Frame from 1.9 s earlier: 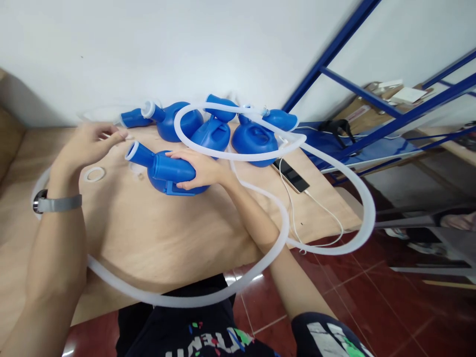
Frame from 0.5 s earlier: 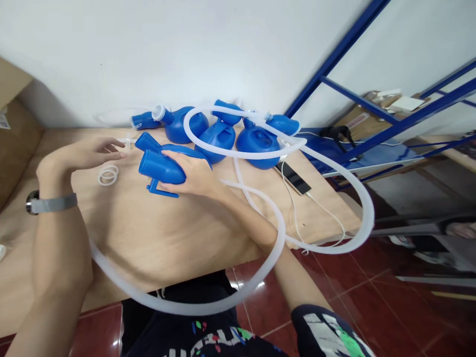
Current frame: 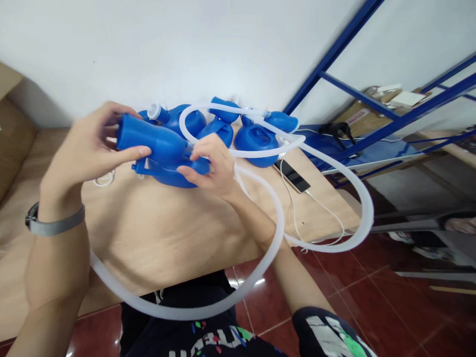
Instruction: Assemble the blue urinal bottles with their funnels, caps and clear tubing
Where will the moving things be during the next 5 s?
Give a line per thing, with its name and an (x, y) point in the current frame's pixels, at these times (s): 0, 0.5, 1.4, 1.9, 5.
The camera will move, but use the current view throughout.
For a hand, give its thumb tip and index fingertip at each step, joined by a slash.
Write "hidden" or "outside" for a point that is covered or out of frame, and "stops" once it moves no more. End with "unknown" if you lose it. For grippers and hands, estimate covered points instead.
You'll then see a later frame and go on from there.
blue funnel with handle: (154, 142) (139, 139) (114, 129) (164, 156) (119, 189)
long clear tubing: (186, 313) (180, 312) (200, 317) (213, 305) (184, 308)
white plastic ring: (103, 179) (103, 179) (103, 179) hidden (109, 169)
left hand: (155, 150)/(138, 119) (139, 163)/(127, 125) (124, 139)/(113, 124) (162, 175)/(157, 143) (125, 168)/(107, 167)
right hand: (166, 168)/(181, 163) (191, 115)/(187, 157) (209, 115)/(186, 134) (199, 144)/(198, 171) (188, 170)/(180, 158)

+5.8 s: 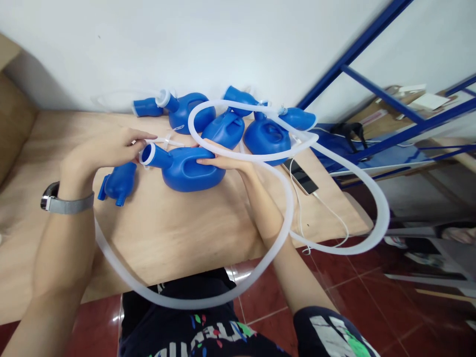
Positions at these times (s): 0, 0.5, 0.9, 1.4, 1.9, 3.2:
blue urinal bottle: (190, 170) (190, 171) (190, 172) (188, 169) (189, 164) (203, 164)
blue funnel with handle: (120, 182) (120, 182) (120, 182) (120, 182) (120, 182) (166, 197)
white plastic ring: (148, 154) (148, 157) (163, 151) (145, 156) (149, 141) (160, 136)
left hand: (147, 147)/(155, 148) (159, 138)/(173, 152) (168, 148)/(177, 137) (142, 136)/(138, 131) (144, 153)/(124, 158) (183, 156)/(178, 155)
right hand: (209, 170)/(200, 154) (190, 162)/(188, 147) (191, 158)/(192, 147) (193, 156)/(189, 146) (192, 158)/(191, 141) (149, 219)/(146, 166)

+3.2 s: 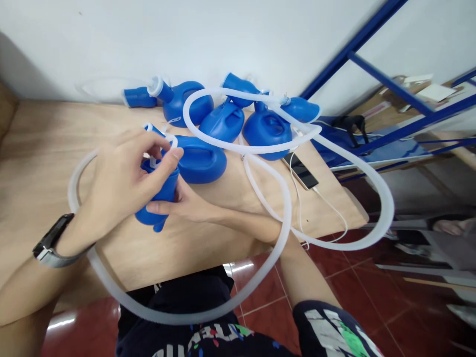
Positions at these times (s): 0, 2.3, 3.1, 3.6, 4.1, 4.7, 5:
blue urinal bottle: (198, 160) (185, 159) stops
blue funnel with handle: (158, 196) (117, 177) stops
long clear tubing: (178, 319) (178, 319) (178, 317) (177, 315) (165, 309) (163, 330) (164, 321)
left hand: (175, 150)/(171, 150) (128, 151)/(122, 157) unknown
right hand: (140, 221)/(137, 163) (183, 153)/(179, 133) (179, 149)/(175, 134) (180, 150)/(177, 135) (180, 150)/(178, 136) (179, 150)/(176, 136) (180, 153)/(176, 139)

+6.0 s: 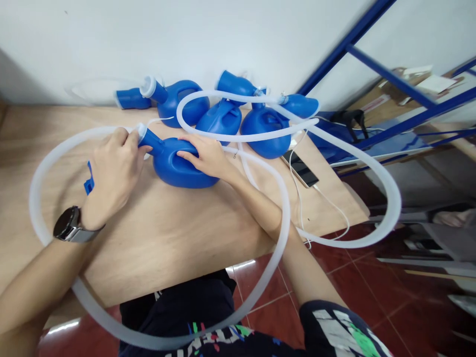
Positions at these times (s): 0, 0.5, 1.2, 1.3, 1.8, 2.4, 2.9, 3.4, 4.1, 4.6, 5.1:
blue urinal bottle: (181, 163) (179, 168) (178, 167) (178, 167) (179, 163) (179, 163) (180, 163) (179, 162) (207, 156) stops
blue funnel with handle: (89, 180) (89, 180) (89, 180) (89, 180) (106, 181) (102, 154) (129, 155) (98, 186) (162, 161) (174, 154) (178, 150)
long clear tubing: (160, 343) (174, 316) stops
translucent cap with strap: (141, 158) (141, 158) (141, 158) (141, 158) (141, 158) (141, 158) (146, 156) (141, 166) (150, 126) (157, 139) (165, 144)
left hand: (148, 143)/(138, 138) (155, 135)/(156, 141) (150, 135)/(152, 135) (151, 136)/(152, 133) (125, 169)/(108, 165) (136, 153)/(135, 130) (141, 157)/(140, 152) (141, 168)/(142, 158) (154, 140)/(140, 119) (161, 151)/(161, 115) (173, 167)/(166, 116)
right hand: (174, 150)/(175, 137) (174, 153)/(162, 138) (174, 153)/(156, 145) (173, 152)/(157, 143) (178, 145)/(165, 133) (176, 144)/(165, 133) (176, 145)/(164, 134) (172, 148)/(163, 134) (150, 180)/(151, 124) (161, 168)/(158, 127) (168, 162)/(160, 131)

